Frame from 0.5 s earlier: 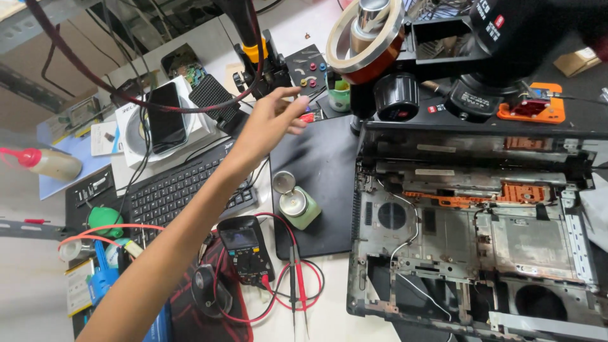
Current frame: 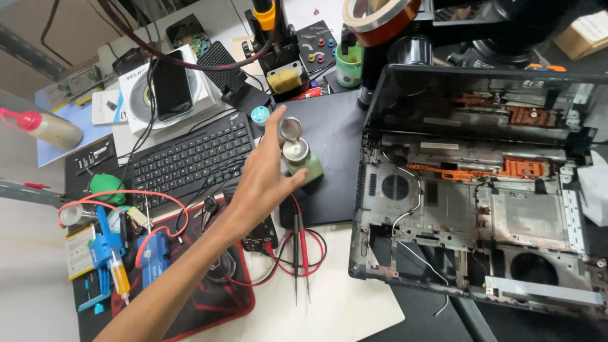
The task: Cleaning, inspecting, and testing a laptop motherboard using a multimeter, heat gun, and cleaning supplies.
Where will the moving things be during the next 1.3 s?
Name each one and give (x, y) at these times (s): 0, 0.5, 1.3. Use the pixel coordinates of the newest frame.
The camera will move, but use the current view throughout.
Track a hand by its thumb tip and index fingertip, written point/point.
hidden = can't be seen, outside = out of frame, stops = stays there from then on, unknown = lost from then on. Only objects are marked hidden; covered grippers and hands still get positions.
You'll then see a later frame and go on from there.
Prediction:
open black laptop chassis with screen: (480, 190) (450, 187) (407, 174)
green solvent dispenser bottle with flip lid: (301, 162) (297, 132) (295, 145)
left hand: (309, 174)/(282, 105) (306, 153)/(257, 74) (402, 287)/(398, 241)

